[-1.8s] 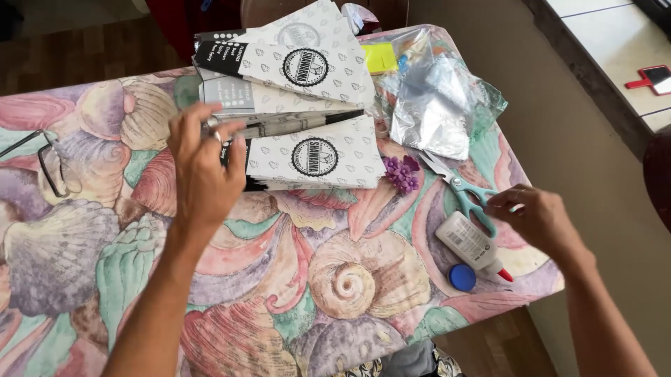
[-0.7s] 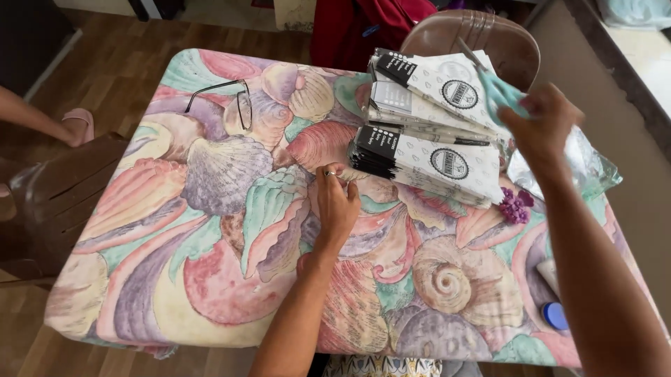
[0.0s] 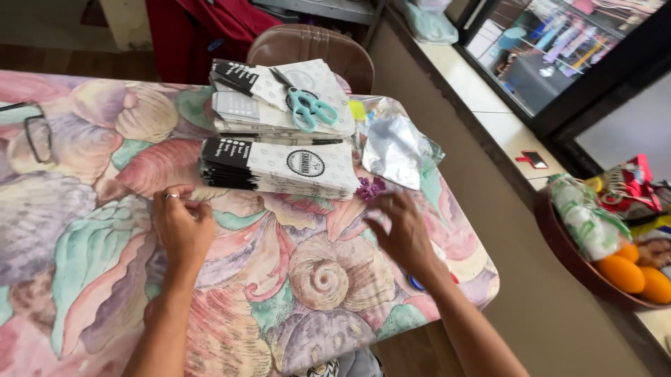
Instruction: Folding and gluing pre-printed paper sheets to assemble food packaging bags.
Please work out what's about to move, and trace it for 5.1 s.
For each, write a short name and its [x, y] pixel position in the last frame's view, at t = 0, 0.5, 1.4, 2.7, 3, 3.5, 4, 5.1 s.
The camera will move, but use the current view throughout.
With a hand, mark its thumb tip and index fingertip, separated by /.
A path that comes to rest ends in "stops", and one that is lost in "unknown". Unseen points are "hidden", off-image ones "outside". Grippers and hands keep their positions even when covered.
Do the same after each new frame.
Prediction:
stack of printed shawarma wrappers: [281, 168] [281, 168] [286, 166] [284, 204] [283, 237] [283, 244] [287, 242] [290, 223]
left hand: [203, 208]/[191, 193] [231, 193]/[216, 178] [288, 195]/[275, 155] [271, 234]/[261, 201] [270, 280]/[266, 210] [289, 277]/[269, 212] [256, 288]/[257, 223] [279, 300]/[297, 286]
right hand: [362, 221]/[362, 211] [419, 283]/[419, 262] [322, 210]/[313, 147] [333, 233]/[288, 172] [338, 268]/[289, 202] [321, 285]/[301, 217] [341, 275]/[314, 207] [358, 280]/[348, 272]

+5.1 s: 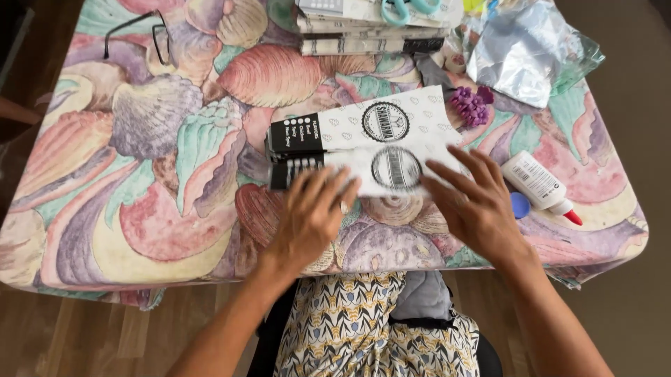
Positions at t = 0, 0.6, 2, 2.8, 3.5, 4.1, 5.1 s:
printed shawarma wrapper: [367, 171] [380, 221] [392, 215] [389, 217] stops
white glue bottle with red tip: [538, 184] [538, 184] [499, 248] [529, 242] [459, 245] [374, 251] [531, 237]
left hand: [340, 198]/[358, 187] [333, 257]/[342, 252] [352, 229]/[350, 229] [349, 227]/[347, 224] [345, 220]/[345, 222] [345, 220]/[347, 223] [350, 228]/[339, 238]
right hand: [427, 192]/[416, 182] [451, 251]/[439, 247] [490, 264]/[520, 243] [517, 249]/[545, 247] [451, 255]/[474, 241] [363, 267]/[381, 246] [525, 241]/[551, 245]

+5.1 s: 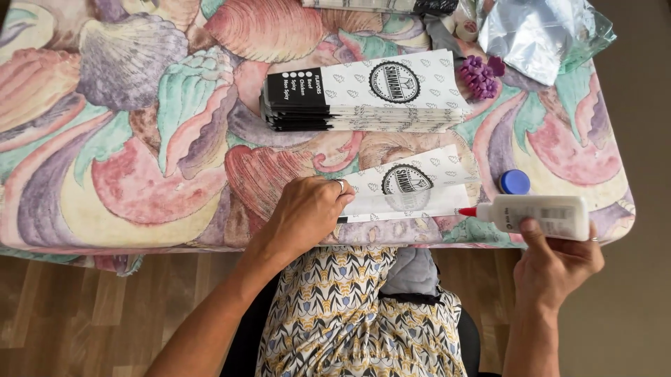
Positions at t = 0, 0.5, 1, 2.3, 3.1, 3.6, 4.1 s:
white glue bottle with red tip: [533, 216] [543, 202] hidden [562, 187] stops
left hand: [350, 198]/[338, 209] [338, 208]/[338, 232] [347, 229]/[339, 238] [334, 227]/[342, 222] [328, 249]/[351, 218] [311, 246]/[312, 232] [362, 216]/[363, 194]
right hand: [527, 219]/[553, 224] [583, 169]/[543, 185] [499, 194]/[495, 185] [455, 227]/[450, 212] [444, 229]/[457, 182] [396, 217]/[396, 156] [395, 215]/[395, 157]

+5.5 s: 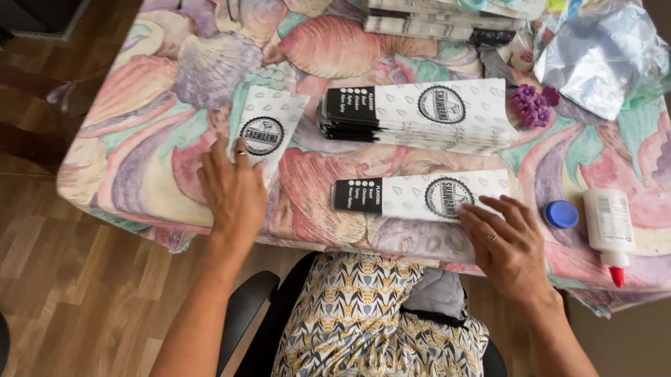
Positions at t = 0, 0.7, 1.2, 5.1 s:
white glue bottle with red tip: [608, 226] [608, 226] [638, 234] hidden
left hand: [262, 165]/[247, 140] [378, 227]/[387, 218] [382, 214]/[370, 228] [387, 190]/[374, 202]
right hand: [467, 220]/[461, 209] [485, 241]/[483, 229] [627, 247]/[651, 234] unknown

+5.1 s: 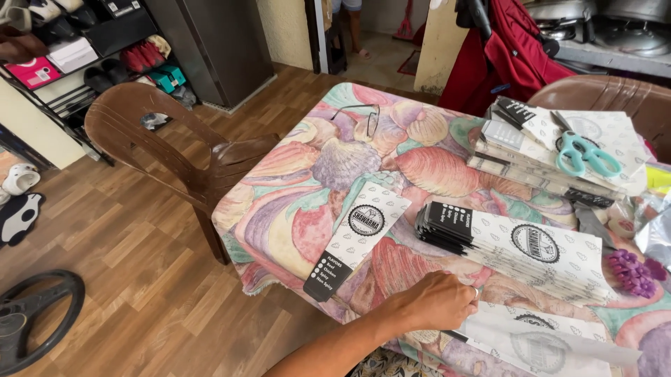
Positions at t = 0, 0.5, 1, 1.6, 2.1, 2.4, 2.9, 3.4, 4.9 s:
printed shawarma wrapper: [521, 335] [520, 333] [525, 333] [524, 328] [524, 329] [523, 324] [533, 326] [526, 323] [524, 331]
white glue bottle with red tip: hidden hidden outside outside outside [557, 364] [503, 341] [484, 330] outside
left hand: [470, 307]/[454, 314] [467, 301]/[452, 312] [470, 305]/[464, 306] [474, 305]/[465, 302] [475, 303]/[469, 301] [473, 301]/[466, 303] [476, 301]/[465, 304] [476, 297]/[472, 301] [467, 342]/[461, 345]

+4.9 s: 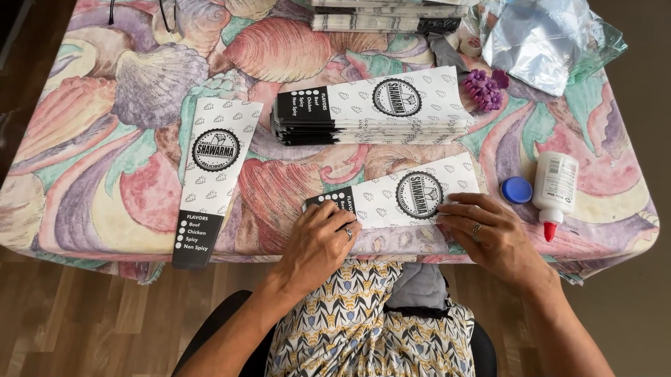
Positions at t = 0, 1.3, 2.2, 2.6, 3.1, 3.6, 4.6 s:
printed shawarma wrapper: [396, 198] [388, 198] [387, 197] [386, 197] [345, 217] [209, 173] [212, 179]
printed shawarma wrapper: hidden hidden hidden hidden [361, 99] [382, 175] [390, 203]
white glue bottle with red tip: [555, 187] [555, 187] [555, 187] [555, 187] [555, 187] [555, 187] [538, 212]
left hand: [352, 231]/[349, 237] [345, 247]/[350, 234] [376, 225]/[320, 181] [382, 258]/[365, 192] [304, 229]/[308, 217] [194, 186]/[178, 172] [354, 209]/[350, 208]
right hand: [446, 222]/[436, 221] [390, 213]/[391, 172] [407, 230]/[432, 156] [429, 267]/[432, 194] [424, 128]/[428, 94] [432, 194]/[417, 189] [539, 228]/[563, 211]

